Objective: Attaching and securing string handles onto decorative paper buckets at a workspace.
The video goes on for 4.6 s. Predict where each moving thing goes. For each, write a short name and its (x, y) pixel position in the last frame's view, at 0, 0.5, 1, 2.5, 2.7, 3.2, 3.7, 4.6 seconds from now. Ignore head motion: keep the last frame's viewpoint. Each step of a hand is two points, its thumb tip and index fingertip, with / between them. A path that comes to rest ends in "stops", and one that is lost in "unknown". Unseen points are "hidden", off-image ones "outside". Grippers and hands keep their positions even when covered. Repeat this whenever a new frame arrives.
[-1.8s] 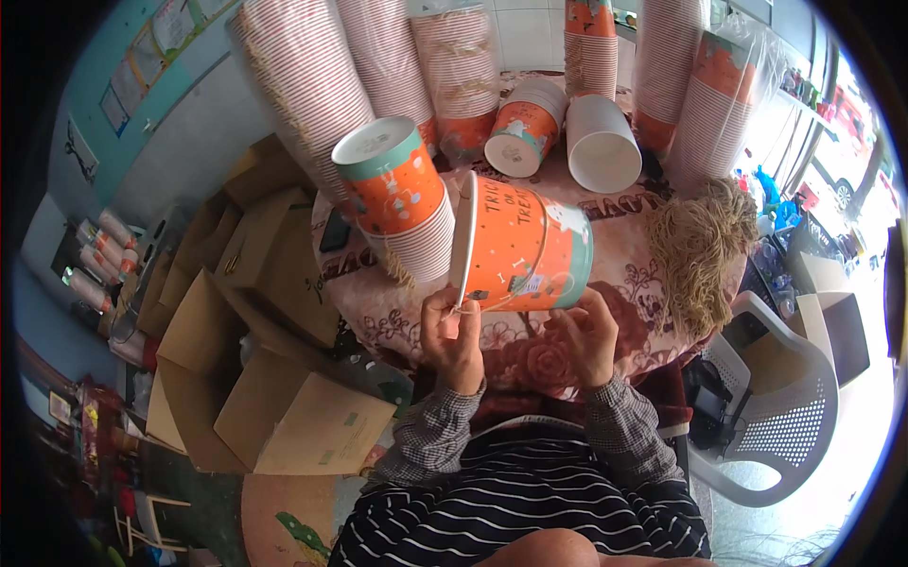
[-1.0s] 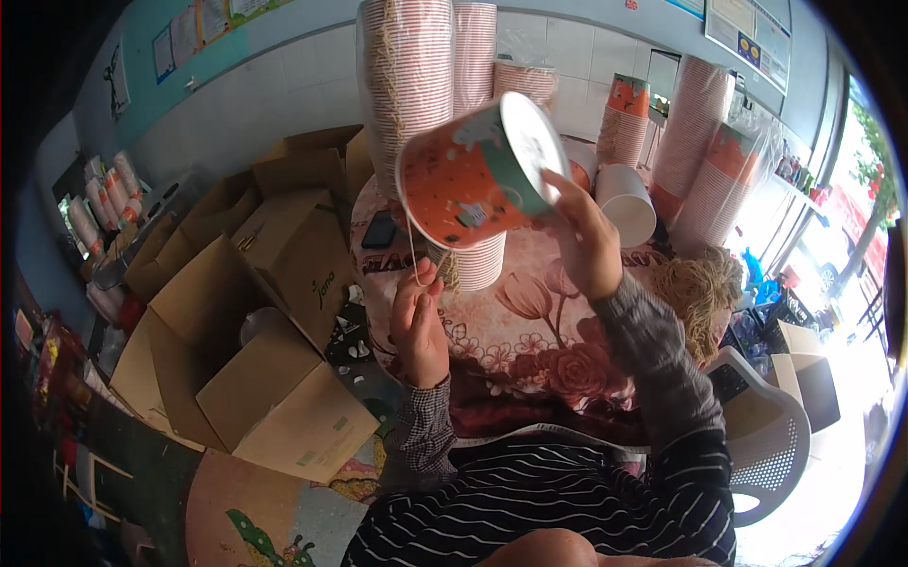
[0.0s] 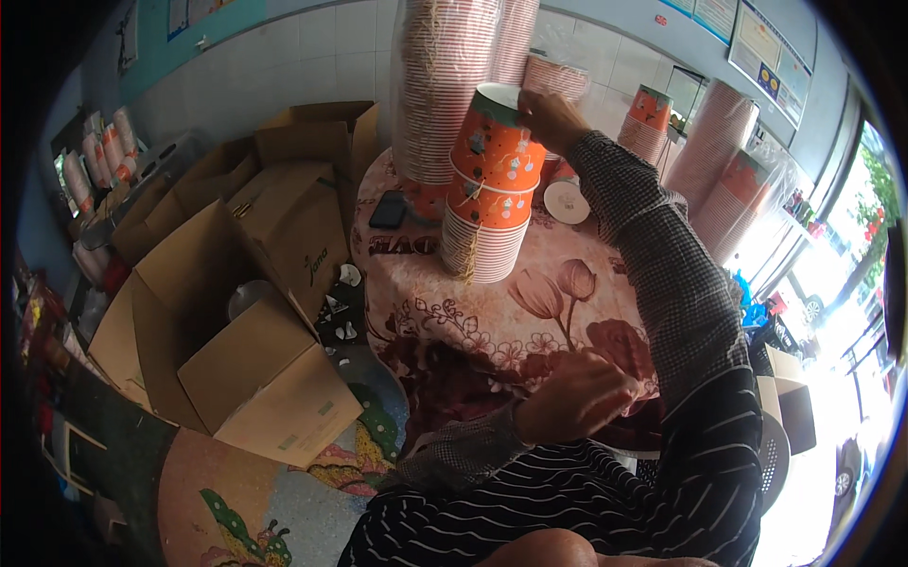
orange Halloween paper bucket: (499, 142) (496, 171) (496, 175) (526, 180) stops
left hand: (630, 402)/(637, 387) (637, 461)/(638, 441) (632, 457)/(635, 438) (789, 432)/(807, 412) (813, 472)/(806, 509) (802, 506)/(807, 488) (804, 513)/(812, 481) (783, 510)/(760, 515)
right hand: (522, 117)/(526, 111) (515, 142)/(520, 137) (510, 153)/(515, 148) (585, 321)/(583, 315) (590, 327)/(587, 322) stops

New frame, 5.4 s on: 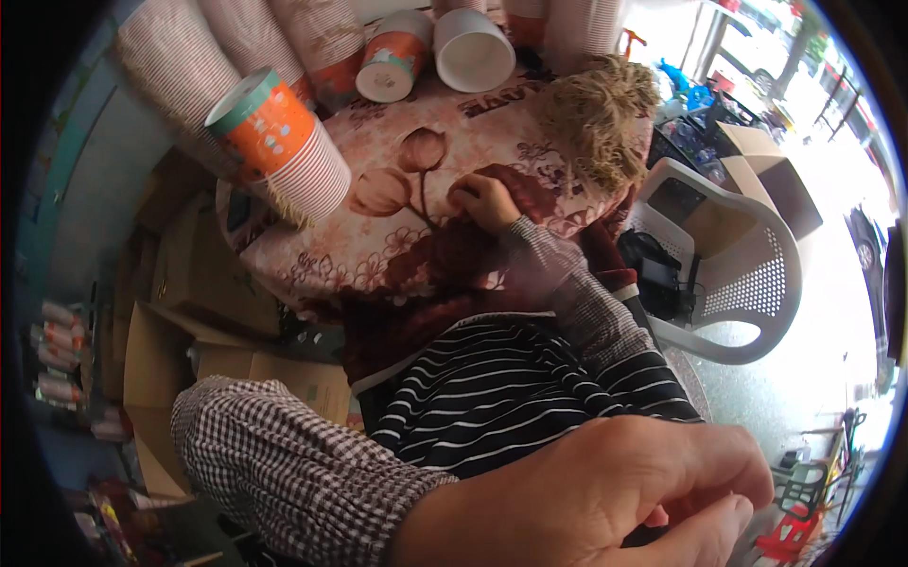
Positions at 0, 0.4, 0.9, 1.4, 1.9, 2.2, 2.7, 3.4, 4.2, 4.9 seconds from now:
strand of jute twine: hidden hidden hidden hidden hidden (601, 117) (520, 231) (518, 257) (516, 243) (527, 185)
left hand: (746, 520)/(750, 516) (753, 447)/(763, 407) (721, 430)/(715, 449) (738, 473)/(752, 451) (515, 375)/(526, 358) (465, 341)/(469, 333) (466, 318)/(471, 298) (499, 322)/(493, 336) (481, 324)/(479, 320) (450, 225)/(448, 216)
right hand: (458, 194)/(455, 193) (453, 192)/(452, 189) (460, 194)/(457, 193) (476, 181)/(471, 180) (592, 120)/(587, 118) (591, 125)/(588, 124) (485, 326)/(464, 310) (509, 330)/(503, 318) (496, 330)/(499, 317) (531, 79)/(532, 80)

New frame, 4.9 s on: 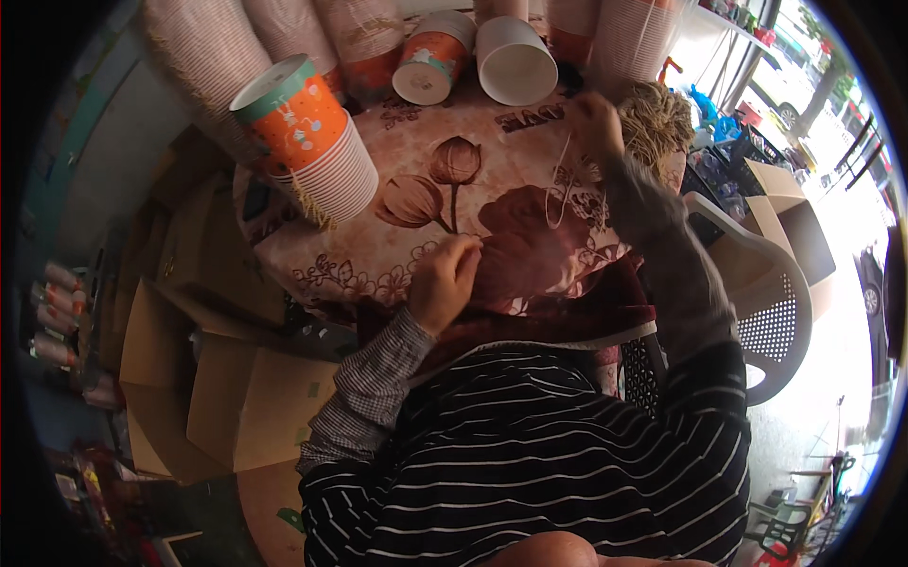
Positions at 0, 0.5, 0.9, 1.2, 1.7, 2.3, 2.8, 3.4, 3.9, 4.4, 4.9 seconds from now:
orange Halloween paper bucket: (516, 67) (516, 67) (516, 67) (505, 68) (502, 71) (484, 93) (433, 221) (442, 285) (411, 326) (416, 322) (418, 316)
strand of jute twine: (555, 213) (576, 98) (562, 82) (558, 81) (561, 89) (574, 99) (571, 201) (562, 255) (546, 286) stops
left hand: (477, 251)/(475, 242) (485, 108)/(478, 87) (478, 86)/(467, 81) (471, 85)/(460, 85) (473, 94)/(464, 90) (461, 124)/(452, 108) (374, 237)/(359, 189) (443, 328)/(446, 303) (425, 347)/(421, 328) (433, 349)/(431, 328) (437, 350)/(439, 329)
right hand: (570, 103)/(570, 103) (570, 60)/(568, 62) (557, 72)/(556, 75) (556, 71)/(555, 75) (568, 74)/(561, 76) (569, 82)/(562, 85) (531, 240)/(527, 236) (494, 301)/(487, 293) (475, 353)/(480, 346) stops

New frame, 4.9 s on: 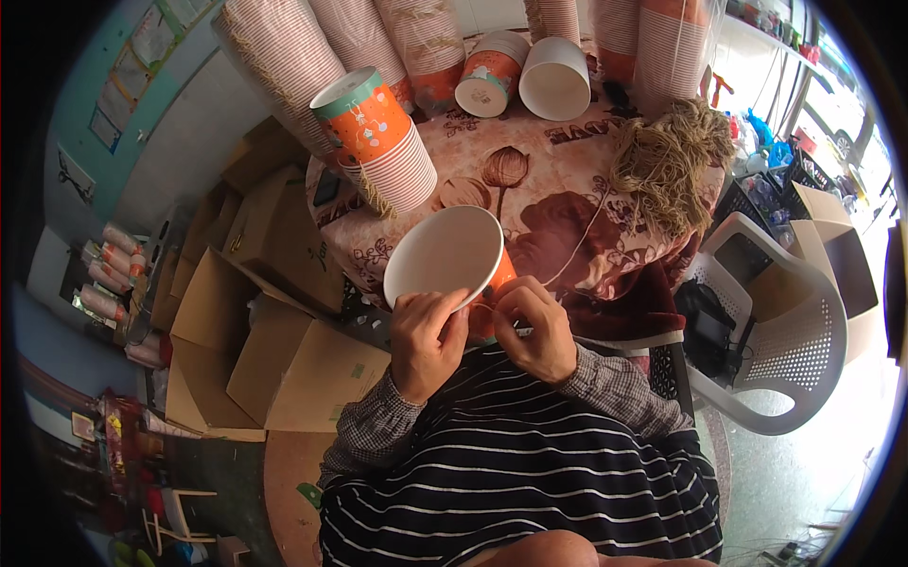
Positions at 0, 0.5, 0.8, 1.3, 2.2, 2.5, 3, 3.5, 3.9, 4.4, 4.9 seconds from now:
orange Halloween paper bucket: (450, 269) (455, 215) (468, 227) (468, 227) (467, 227) (483, 248) (488, 246) (477, 213) stops
strand of jute twine: (567, 262) (574, 258) (574, 261) (569, 266) (579, 252) (579, 255) (578, 256) (591, 226) (590, 214) (574, 205) (557, 197)
left hand: (465, 307)/(468, 288) (479, 267)/(485, 251) (471, 280)/(472, 283) (494, 299)/(488, 306) (490, 264)/(487, 244) (490, 276)/(489, 256) (496, 281)/(500, 258) (494, 247)/(489, 238) (492, 234)/(486, 229) (492, 199)/(486, 191) (470, 254)/(452, 228)
right hand: (501, 317)/(505, 310) (523, 298)/(529, 291) (520, 303)/(525, 301) (510, 316)/(516, 308) (519, 280)/(527, 276) (519, 286)/(528, 280) (516, 285)/(520, 276) (541, 244)/(539, 229) (523, 227)/(519, 212) (494, 213)/(495, 205) (501, 217)/(502, 215)

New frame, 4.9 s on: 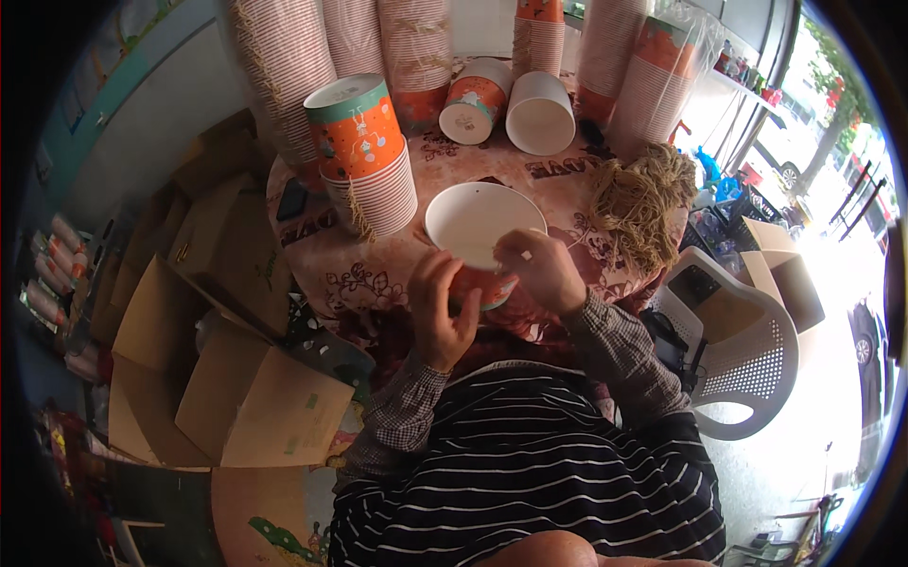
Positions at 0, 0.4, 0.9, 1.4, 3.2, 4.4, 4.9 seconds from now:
orange Halloween paper bucket: (485, 241) (550, 172) (575, 183) (579, 168) (573, 142) (471, 166) (470, 170)
strand of jute twine: (565, 234) (583, 215) (601, 197) (619, 180) (586, 182) (502, 197) (510, 208)
left hand: (476, 287)/(461, 259) (478, 289)/(472, 264) (505, 228)/(504, 208) (503, 180)/(501, 167) (512, 216)/(509, 204) (494, 206)/(497, 198) (493, 205)/(490, 201)
right hand: (507, 250)/(507, 248) (592, 127)/(593, 121) (563, 232)/(559, 210) (597, 210)/(586, 186) (594, 178)/(602, 171) (519, 208)/(510, 192) (522, 219)/(529, 220)

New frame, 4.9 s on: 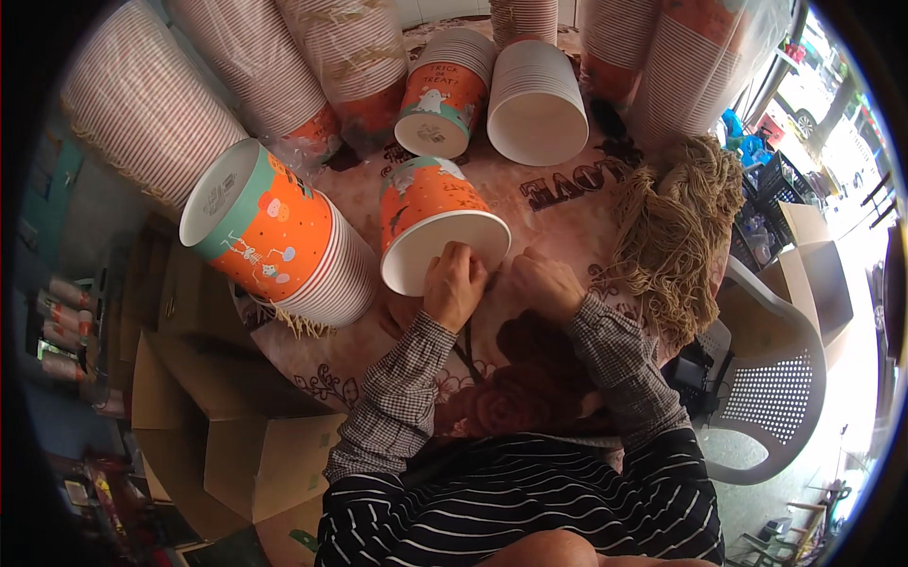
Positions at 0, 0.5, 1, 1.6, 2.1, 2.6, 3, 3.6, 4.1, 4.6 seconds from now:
orange Halloween paper bucket: (440, 224) (434, 228) (458, 214) (453, 216) (438, 223) (435, 226) (435, 226) (425, 229) stops
left hand: (478, 261)/(473, 257) (495, 267)/(500, 264) (494, 265)/(496, 256) (498, 249)/(500, 247) (509, 272)/(512, 267) (500, 260)/(506, 262) (500, 263)/(506, 265) (489, 256)/(486, 253) (510, 270)/(507, 265) (498, 261)/(494, 257)
right hand: (519, 275)/(528, 272) (512, 275)/(502, 263) (521, 269)/(512, 248) (528, 276)/(516, 257) (523, 261)/(517, 249) (511, 274)/(504, 256) (514, 265)/(516, 256) (521, 263)/(527, 259) (514, 267)/(516, 260) (508, 273)/(506, 262)

